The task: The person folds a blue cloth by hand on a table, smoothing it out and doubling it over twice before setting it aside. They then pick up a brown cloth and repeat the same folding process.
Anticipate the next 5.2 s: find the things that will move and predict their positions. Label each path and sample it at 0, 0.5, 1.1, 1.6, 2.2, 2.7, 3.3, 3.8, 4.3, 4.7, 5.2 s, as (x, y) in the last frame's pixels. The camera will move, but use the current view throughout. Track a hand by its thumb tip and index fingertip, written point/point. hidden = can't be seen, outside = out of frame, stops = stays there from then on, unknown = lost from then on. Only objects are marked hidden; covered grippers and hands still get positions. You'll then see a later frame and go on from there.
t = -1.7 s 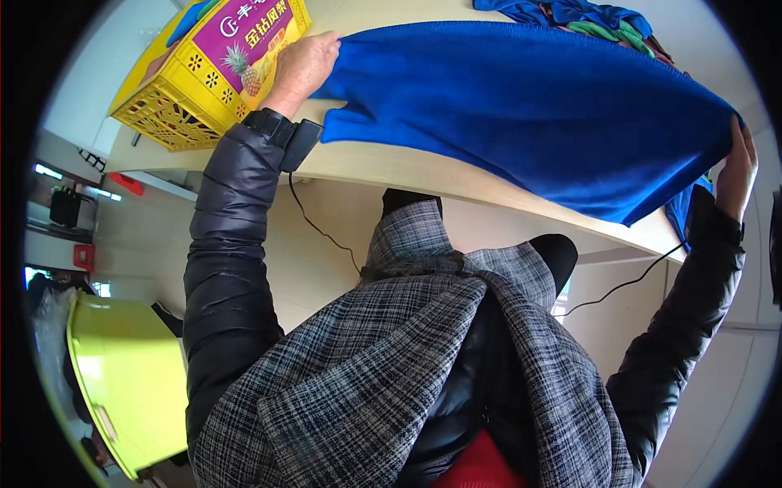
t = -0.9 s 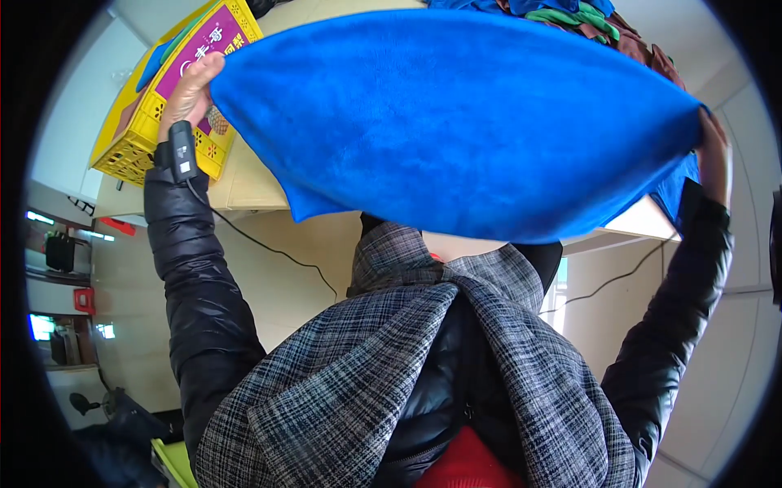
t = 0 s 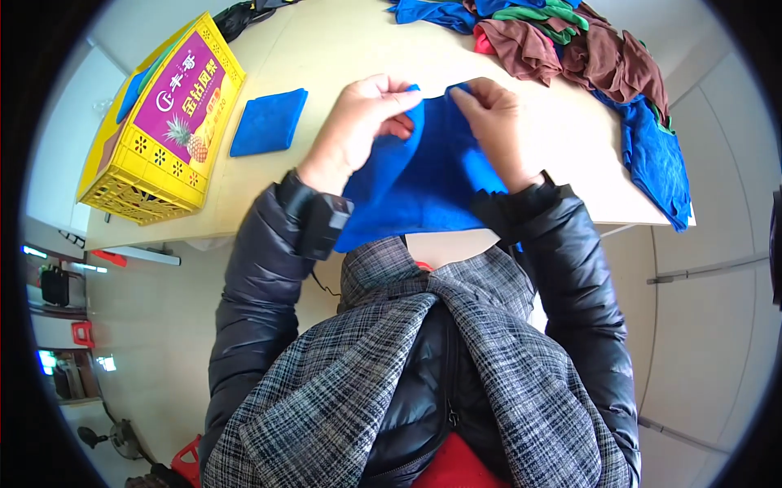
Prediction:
blue cloth: (428, 177) (424, 184) (424, 183) (427, 179) (492, 96) (498, 69) (515, 72) (490, 48) (473, 76) (474, 55) (589, 73)
left hand: (415, 92)/(418, 96) (424, 107)/(432, 112) (415, 118)/(422, 129) (411, 101)/(408, 98) outside outside outside outside outside outside outside
right hand: (456, 93)/(455, 93) (446, 121)/(447, 111) (452, 160)/(450, 144) (452, 191)/(444, 176) (650, 115)/(650, 98) (676, 84)/(670, 67) (685, 65)/(676, 53) (683, 57)/(671, 47) (621, 34)/(619, 46) (631, 36)/(630, 48) (713, 96)/(707, 79)

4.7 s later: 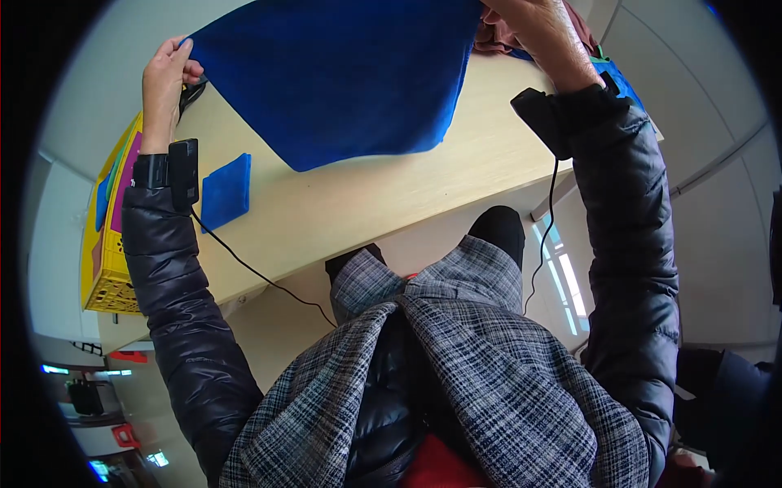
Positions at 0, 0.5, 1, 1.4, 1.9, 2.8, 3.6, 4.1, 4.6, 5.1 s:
blue cloth: (348, 76) (461, 38) (393, 151) (382, 164) (397, 164) (376, 170) (386, 169) (373, 171) (372, 169) (365, 158)
left hand: (191, 39)/(199, 35) outside (281, 122)/(286, 120) (328, 242)/(326, 225) (315, 233)/(315, 228) (297, 231)/(297, 226) (297, 239)/(298, 232) (309, 247)/(306, 237) (320, 248)/(316, 236) (315, 235)/(316, 233)
right hand: outside outside (324, 221)/(321, 214) (413, 189)/(410, 179) (489, 189)/(484, 177) (472, 190)/(470, 182) (484, 204)/(483, 200) (480, 205)/(476, 196) (485, 192)/(481, 185) (484, 156)/(478, 148)

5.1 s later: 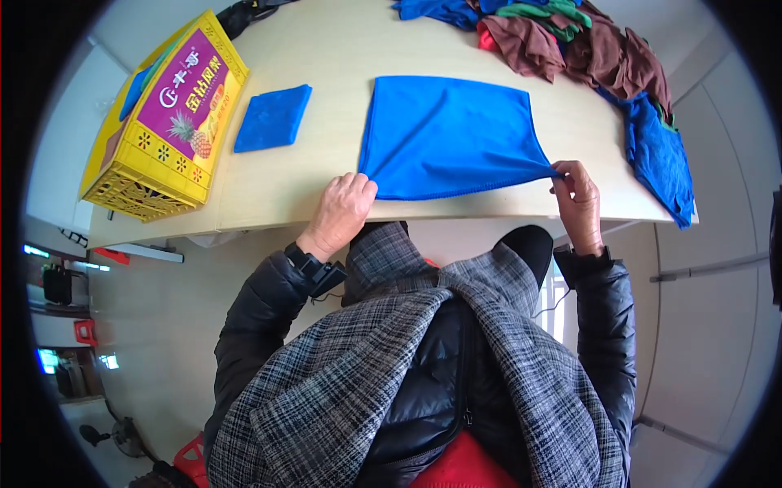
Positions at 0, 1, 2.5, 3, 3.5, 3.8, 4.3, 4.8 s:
blue cloth: (450, 137) (414, 56) (423, 156) (424, 161) (419, 157) (416, 153) (421, 154) (425, 154)
left hand: (367, 194)/(369, 193) (306, 6)/outside (341, 104)/(340, 96) (345, 97)/(343, 93) (337, 94)/(341, 83) (359, 95)/(356, 78) (387, 106)/(380, 83) (388, 94)/(380, 77)
right hand: (559, 180)/(559, 171) (593, 33)/(584, 17) (508, 90)/(507, 96) (489, 80)/(482, 84) (498, 83)/(492, 85) (468, 100)/(476, 79) (444, 106)/(454, 80) (450, 98)/(461, 78)

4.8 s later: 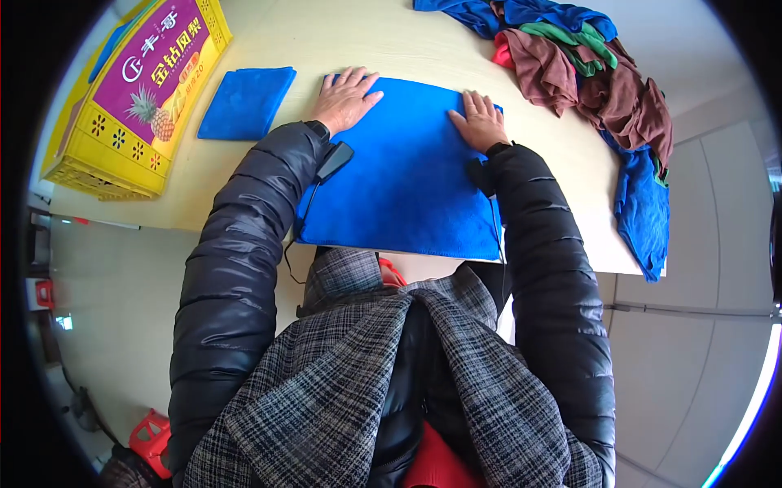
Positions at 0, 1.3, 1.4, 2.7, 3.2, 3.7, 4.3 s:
left hand: (379, 95)/(374, 72) (348, 170)/(345, 134) (343, 171)/(341, 135) (290, 141)/(279, 143) (319, 116)/(308, 116) (312, 155)/(299, 129) (321, 159)/(317, 130)
right hand: (446, 113)/(463, 91) (444, 182)/(471, 151) (448, 184)/(476, 153) (510, 169)/(510, 175) (491, 143)/(492, 152) (483, 176)/(489, 175) (506, 194)/(511, 199)

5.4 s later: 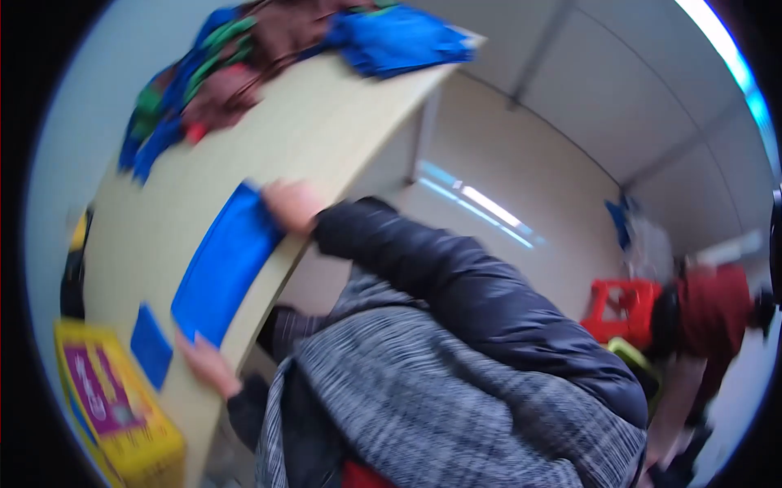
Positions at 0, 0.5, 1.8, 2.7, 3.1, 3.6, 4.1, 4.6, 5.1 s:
blue cloth: (226, 266) (229, 266) (236, 268) (247, 274) stops
left hand: (196, 333)/(178, 330) (240, 300)/(221, 280) (215, 296)/(194, 283) (231, 299)/(208, 285) (215, 313)/(190, 304) (241, 308)/(216, 294) (222, 316)/(196, 309) (223, 308)/(200, 297) (215, 327)/(209, 338)
right hand: (277, 207)/(276, 197) (239, 298)/(221, 271) unknown

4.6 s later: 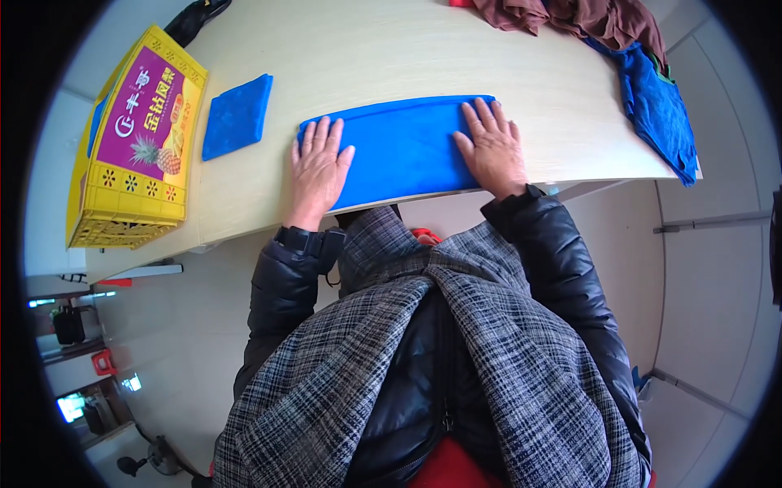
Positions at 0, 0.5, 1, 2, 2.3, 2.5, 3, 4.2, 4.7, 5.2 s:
blue cloth: (403, 150) (406, 151) (379, 148) (436, 132) (440, 135) (436, 135) stops
left hand: (351, 153)/(338, 123) (324, 159)/(306, 162) (287, 141)/(292, 129) (480, 121)/(459, 123) (415, 131)/(407, 116) (418, 156)/(416, 124) (427, 171)/(424, 132) (398, 136)/(392, 113) (387, 91)/(381, 99) (425, 104)/(420, 90)

